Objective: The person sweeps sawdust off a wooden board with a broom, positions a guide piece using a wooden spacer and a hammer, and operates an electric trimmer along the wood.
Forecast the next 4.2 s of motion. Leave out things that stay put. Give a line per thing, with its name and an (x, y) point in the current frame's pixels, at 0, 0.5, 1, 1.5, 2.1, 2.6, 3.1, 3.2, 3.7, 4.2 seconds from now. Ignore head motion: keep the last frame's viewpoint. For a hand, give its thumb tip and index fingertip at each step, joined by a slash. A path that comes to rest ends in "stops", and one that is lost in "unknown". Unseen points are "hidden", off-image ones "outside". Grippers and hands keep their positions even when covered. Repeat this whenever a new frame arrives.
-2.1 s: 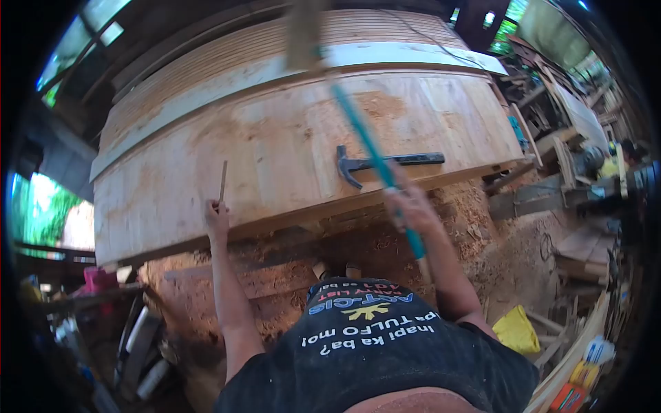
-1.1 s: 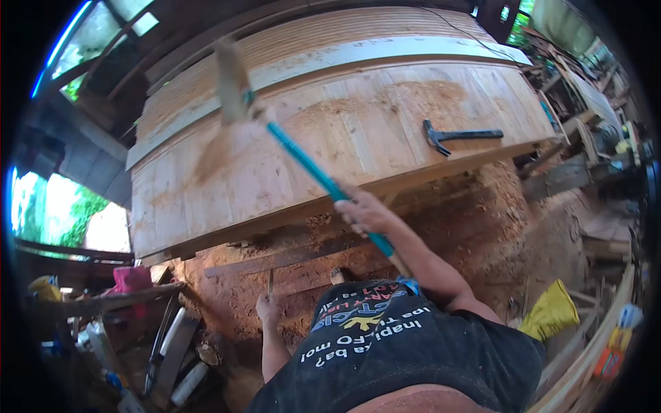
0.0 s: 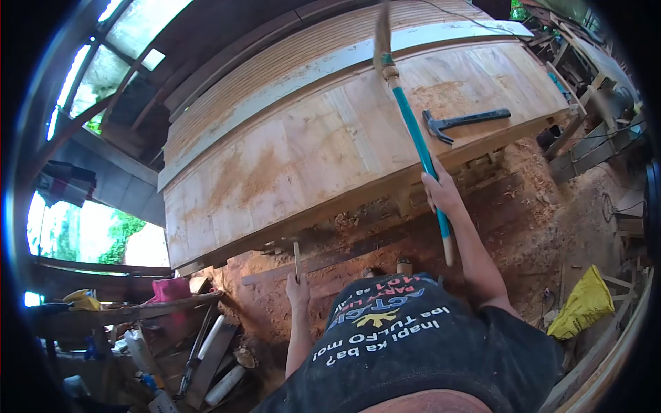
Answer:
straw broom with teal handle: (409, 119) (424, 120) (455, 126) (457, 126) (459, 127) (474, 116) (332, 152) (298, 165) (322, 159) (205, 205)
thin wooden spacer stick: (297, 263) (322, 147) (354, 68) (339, 36) (364, 68) (337, 140) (277, 258) (288, 260) (273, 328) (257, 305)
left hand: (303, 273)/(300, 280) (328, 157)/(323, 162) (354, 80)/(350, 79) (353, 42)/(355, 49) (354, 74)/(352, 74) (327, 147)/(324, 147) (278, 267)/(277, 275) (287, 268)/(286, 276) (275, 335)/(280, 341) (259, 310)/(264, 316)
right hand: (422, 179)/(425, 155) (450, 201)/(451, 176) (444, 195)/(451, 185) (440, 188)/(448, 186) (448, 196)/(449, 190) (476, 175)/(485, 161) (354, 197)/(357, 175) (332, 203)/(330, 182) (328, 204)/(341, 184) (234, 242)/(237, 219)

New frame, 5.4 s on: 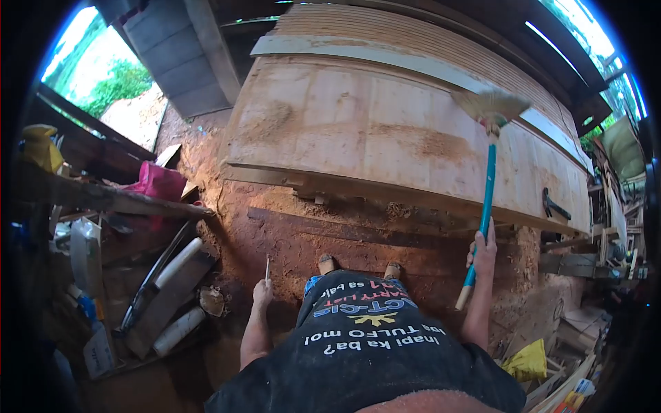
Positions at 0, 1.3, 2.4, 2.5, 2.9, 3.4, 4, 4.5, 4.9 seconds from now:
straw broom with teal handle: (490, 181) (253, 115) (325, 138) (372, 131) (253, 133) (439, 164) (516, 173) (521, 126) (535, 106)
thin wooden spacer stick: (268, 273) (266, 242) (211, 211) (211, 239) (317, 223) (455, 229) (553, 197) (552, 118) (562, 184)
left hand: (268, 279)/(270, 287) (269, 251)/(273, 255) (215, 225)/(224, 220) (211, 255)/(216, 248) (309, 237)/(308, 239) (446, 237)/(442, 236) (557, 210)/(553, 207) (557, 127)/(556, 130) (566, 189)/(562, 186)
right hand: (479, 234)/(491, 217) (282, 159)/(285, 132) (370, 215)/(376, 184) (384, 202)/(393, 175) (322, 179)/(317, 151) (488, 250)/(491, 243) (543, 257)/(548, 249) (559, 263)/(559, 263) (522, 293)/(519, 294)

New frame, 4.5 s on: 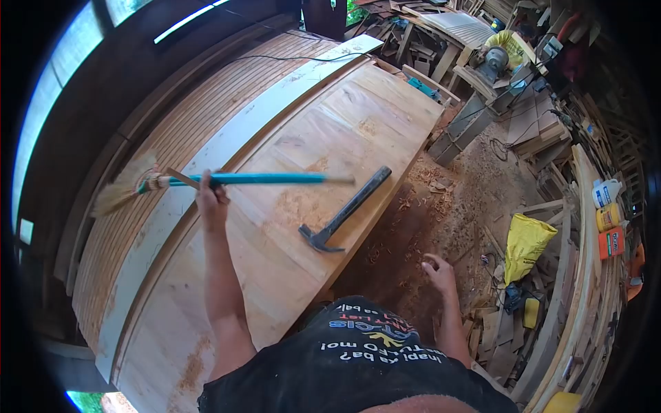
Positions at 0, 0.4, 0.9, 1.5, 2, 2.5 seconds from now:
straw broom with teal handle: (222, 179) (214, 126) stops
thin wooden spacer stick: (186, 180) (325, 164) (371, 171) (447, 83) (363, 97) (359, 100)
black claw hammer: (346, 211) (346, 211) (346, 202) (432, 83) (430, 27) (390, 16)
left hand: (205, 171)/(213, 168) (335, 162)/(330, 159) (372, 186)/(362, 178) (436, 86)/(432, 71) (361, 102)/(355, 97) (357, 105)/(347, 93)
right hand: (423, 264)/(426, 255) (425, 295)/(425, 295) (464, 217)/(462, 217) (418, 100)/(415, 96) (433, 23)/(422, 25) (379, 5)/(378, 1)

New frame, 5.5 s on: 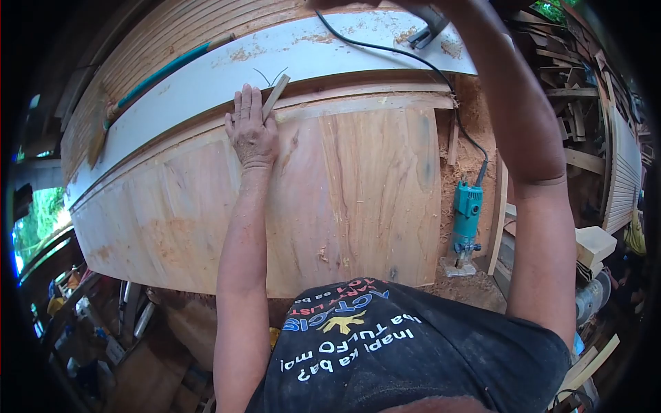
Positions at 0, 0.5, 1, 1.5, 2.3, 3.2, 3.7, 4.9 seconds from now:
thin wooden spacer stick: (274, 97) (275, 96) (246, 131) (221, 321) hidden (106, 230) stops
black claw hammer: (426, 19) (525, 73) (427, 247) (358, 316) (148, 276) (65, 258) (71, 178) (62, 198)
left hand: (270, 111)/(257, 87) (268, 112)/(256, 87) (243, 158)/(229, 141) (226, 327)/(233, 328) (235, 336)/(237, 335) (112, 240)/(109, 237) stops

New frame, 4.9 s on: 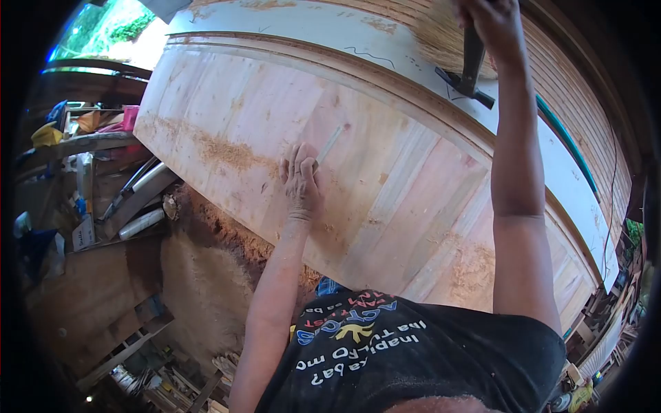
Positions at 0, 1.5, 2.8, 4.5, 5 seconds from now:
thin wooden spacer stick: (327, 147) (190, 277) (156, 68) stops
black claw hammer: (473, 46) (276, 120) (109, 68) (130, 22) (127, 24)
left hand: (314, 169)/(312, 163) (195, 285)/(196, 281) (153, 74)/(155, 79) stops
right hand: outside (295, 104)/(324, 109) (121, 45)/(126, 40) outside outside

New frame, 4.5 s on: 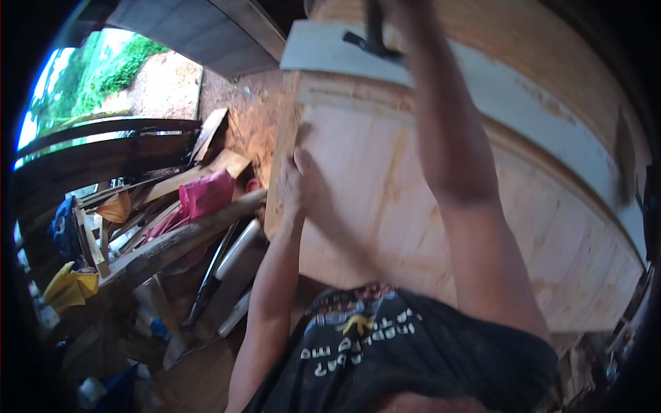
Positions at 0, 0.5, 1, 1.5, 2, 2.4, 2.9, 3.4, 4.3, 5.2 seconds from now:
thin wooden spacer stick: (299, 142) (297, 144) (297, 141) (297, 140) (297, 139) (296, 141) (290, 139) (276, 137) (308, 150) (294, 142)
black claw hammer: (374, 19) (375, 16) (381, 25) (430, 37) (387, 34) (417, 36) (466, 64) (506, 211) (499, 224) (499, 224)
left hand: (299, 152)/(296, 161) (300, 153)/(295, 164) (299, 153)/(294, 162) (297, 149)/(295, 159) (297, 151)/(297, 163) (298, 152)/(297, 165) (291, 154)/(291, 159) (277, 152)/(277, 146) (307, 161)/(311, 150) (292, 151)/(293, 147)
right hand: outside outside outside outside (301, 12)/(305, 11) outside (411, 8)/(423, 18) (566, 222)/(564, 220) (445, 166)/(445, 160) (484, 55)/(486, 52)

